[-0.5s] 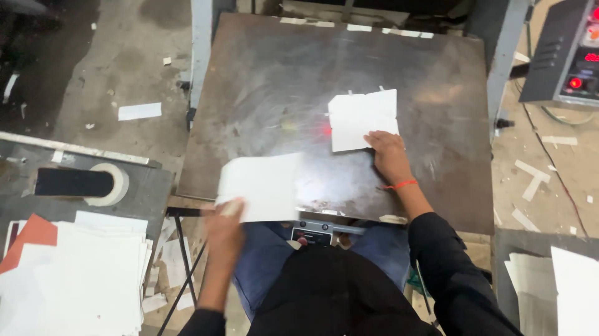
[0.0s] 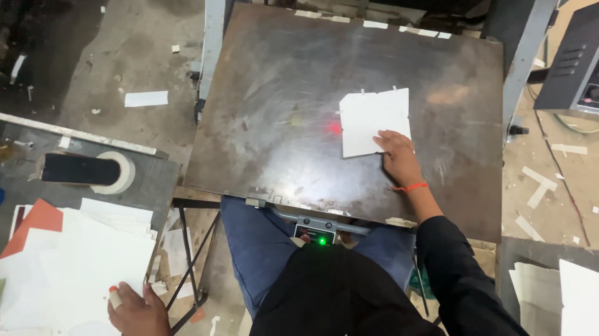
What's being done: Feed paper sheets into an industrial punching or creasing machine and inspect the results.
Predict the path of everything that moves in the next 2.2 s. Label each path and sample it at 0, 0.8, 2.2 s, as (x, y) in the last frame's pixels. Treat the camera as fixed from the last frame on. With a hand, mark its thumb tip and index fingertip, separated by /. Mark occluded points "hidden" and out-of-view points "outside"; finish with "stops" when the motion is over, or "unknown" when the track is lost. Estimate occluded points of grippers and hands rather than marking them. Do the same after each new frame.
white paper sheet: (99, 273) (112, 268) (112, 268)
white notched paper sheet: (375, 121) (402, 30) hidden
left hand: (142, 292)/(125, 288) (309, 225)/(309, 219) (354, 216)/(360, 214)
right hand: (390, 150)/(377, 139) (493, 179)/(490, 173) outside

